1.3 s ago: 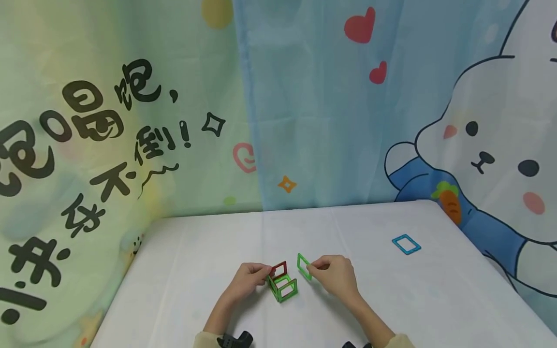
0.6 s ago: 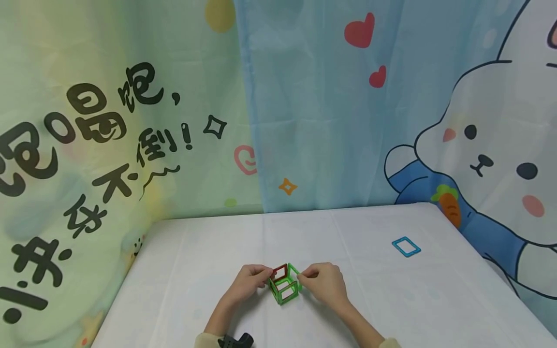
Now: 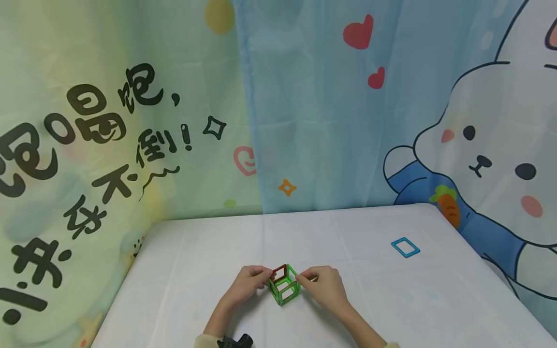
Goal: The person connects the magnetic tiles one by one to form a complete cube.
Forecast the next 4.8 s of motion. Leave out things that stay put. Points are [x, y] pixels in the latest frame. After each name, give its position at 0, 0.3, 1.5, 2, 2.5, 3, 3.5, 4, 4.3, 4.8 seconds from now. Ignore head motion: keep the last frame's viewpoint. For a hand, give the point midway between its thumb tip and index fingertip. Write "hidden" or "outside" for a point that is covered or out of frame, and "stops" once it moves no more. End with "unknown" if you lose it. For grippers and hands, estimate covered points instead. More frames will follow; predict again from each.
left hand: [292, 265] [291, 266] [295, 276] stops
right hand: [313, 270] [312, 270] [311, 275] [311, 277] [329, 269] [391, 247] [421, 241] [419, 245] [419, 246] [413, 243]

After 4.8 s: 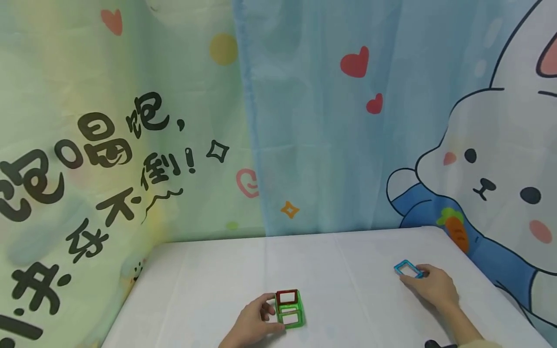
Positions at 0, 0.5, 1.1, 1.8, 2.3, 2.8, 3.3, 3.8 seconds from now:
blue square magnetic tile: [409, 271] [357, 272] [310, 281] [290, 295] stops
right hand: [419, 266] [370, 267] [326, 275] [307, 288] stops

